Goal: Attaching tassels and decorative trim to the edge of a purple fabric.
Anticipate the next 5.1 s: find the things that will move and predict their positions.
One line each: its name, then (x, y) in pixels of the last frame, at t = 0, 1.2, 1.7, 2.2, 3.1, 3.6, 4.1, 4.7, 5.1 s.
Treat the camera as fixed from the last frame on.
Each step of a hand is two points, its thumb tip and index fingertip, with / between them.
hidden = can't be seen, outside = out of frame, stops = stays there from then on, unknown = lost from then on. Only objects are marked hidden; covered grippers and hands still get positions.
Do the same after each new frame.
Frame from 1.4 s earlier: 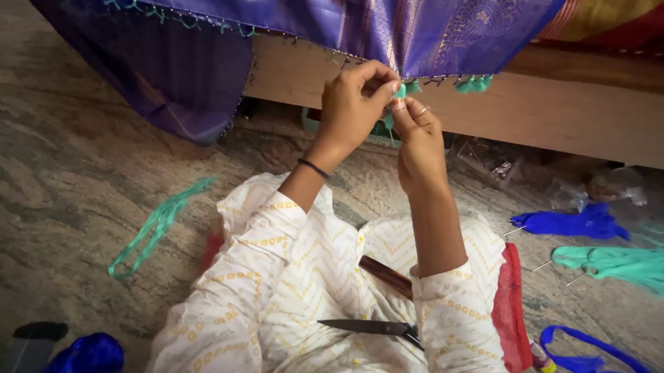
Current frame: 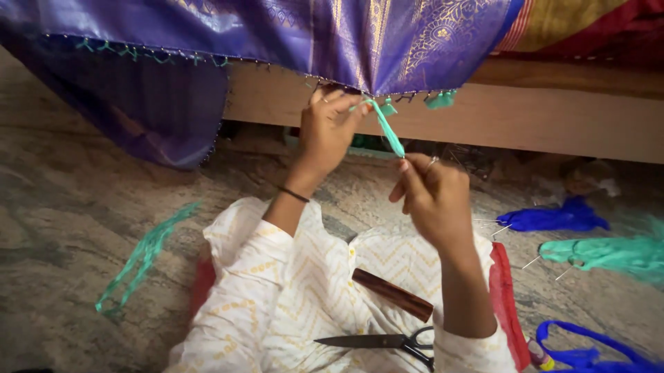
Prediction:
teal thread tassel with needle: (388, 130) (372, 115) (378, 113) (372, 122) (373, 132) (372, 133) (373, 134) (368, 131) (375, 130)
brown comb: (392, 294) (392, 294) (392, 294) (378, 294) (462, 167) (456, 145) (428, 144) (421, 174) (426, 158)
left hand: (364, 107)/(365, 99) (361, 106)/(368, 96) (379, 95)/(385, 106) (372, 100)/(384, 104) (374, 104)/(387, 111) (378, 106)/(388, 115) (379, 105)/(388, 113) (372, 103)/(385, 113) (384, 114)/(394, 113)
right hand: (401, 161)/(388, 165) (371, 102)/(362, 108) (375, 112)/(367, 109) (389, 312)/(390, 288) (444, 154)/(426, 141) (437, 130)/(406, 132) (436, 129)/(411, 121) (425, 170)/(416, 154) (434, 143)/(417, 131)

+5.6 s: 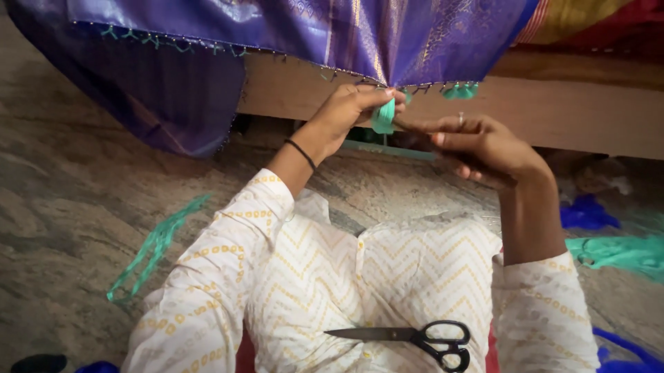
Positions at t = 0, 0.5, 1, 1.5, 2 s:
brown comb: (441, 145) (428, 143) (432, 161) (388, 271) (388, 271)
left hand: (388, 91)/(401, 98) (388, 96)/(398, 103) (390, 95)/(402, 102) (377, 116)/(386, 118) (373, 93)/(376, 108)
right hand: (437, 140)/(419, 133) (432, 136)/(421, 134) (436, 148)/(416, 140) (411, 146)/(405, 143) (384, 106)/(372, 109)

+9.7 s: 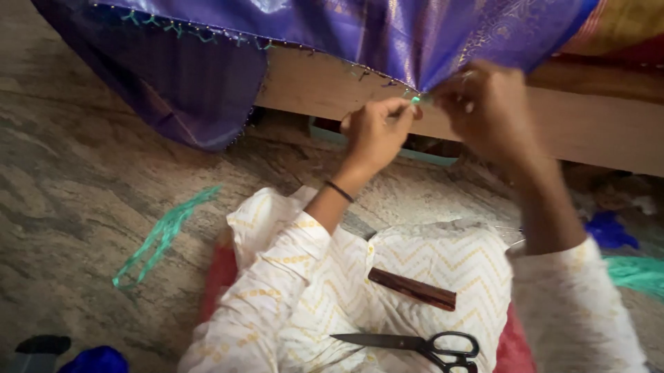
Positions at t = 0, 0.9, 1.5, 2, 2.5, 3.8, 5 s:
teal thread tassel with needle: (413, 107) (405, 114) (391, 121) (398, 118) (390, 117) (409, 103) (407, 130)
left hand: (416, 109)/(418, 112) (405, 109)/(407, 108) (405, 111)/(402, 111) (397, 113)/(404, 115) (403, 112)/(405, 112) (410, 112)/(408, 108) (410, 115)/(405, 123)
right hand: (443, 91)/(438, 88) (411, 109)/(407, 103) (393, 85)/(391, 79) (405, 112)/(402, 105) (415, 74)/(412, 76) (425, 111)/(419, 108) (428, 102)/(424, 104)

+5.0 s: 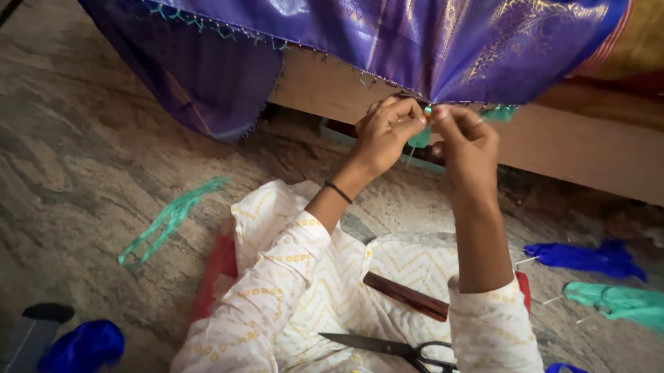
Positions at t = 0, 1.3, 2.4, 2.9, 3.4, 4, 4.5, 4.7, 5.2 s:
teal thread tassel with needle: (420, 132) (433, 110) hidden (434, 102) (433, 120) (428, 114) (439, 107) (438, 109) (432, 116)
left hand: (425, 116)/(419, 124) (469, 113)/(468, 95) (454, 101)/(449, 96) (445, 103)/(441, 94) (443, 101)/(440, 103) (442, 104)/(434, 104) (431, 89)/(422, 98) (445, 97)/(441, 97) (439, 92)/(436, 92)
right hand: (443, 105)/(440, 107) (452, 108)/(448, 112) (461, 109)/(455, 104) (458, 106)/(450, 104) (453, 111)/(458, 113) (444, 111)/(450, 102) (451, 113)/(457, 112) (450, 111)/(452, 113) (453, 94)/(459, 90)

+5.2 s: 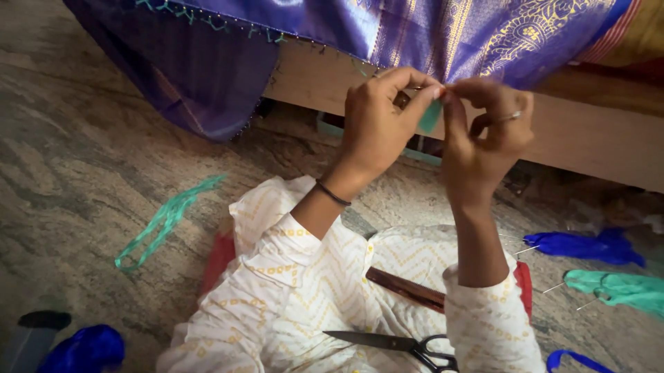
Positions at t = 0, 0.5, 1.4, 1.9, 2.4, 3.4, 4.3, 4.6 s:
teal thread tassel with needle: (431, 114) (439, 117) (440, 110) (440, 121) (430, 118) (420, 103) (423, 96) (417, 97)
black-handled scissors: (402, 344) (402, 344) (402, 344) (402, 344) (402, 344) (407, 346) (485, 229) (479, 219)
left hand: (437, 89)/(434, 89) (436, 89)/(431, 91) (425, 80)/(417, 84) (451, 73)/(452, 103) (445, 70)/(444, 88) (404, 101)/(405, 102) (406, 95)/(410, 100) (399, 96)/(403, 98)
right hand: (452, 91)/(458, 87) (453, 101)/(455, 96) (463, 102)/(467, 102) (474, 95)/(475, 95) (460, 97)/(464, 99) (422, 342)/(423, 342) (474, 277)/(483, 285) (480, 253)/(475, 264)

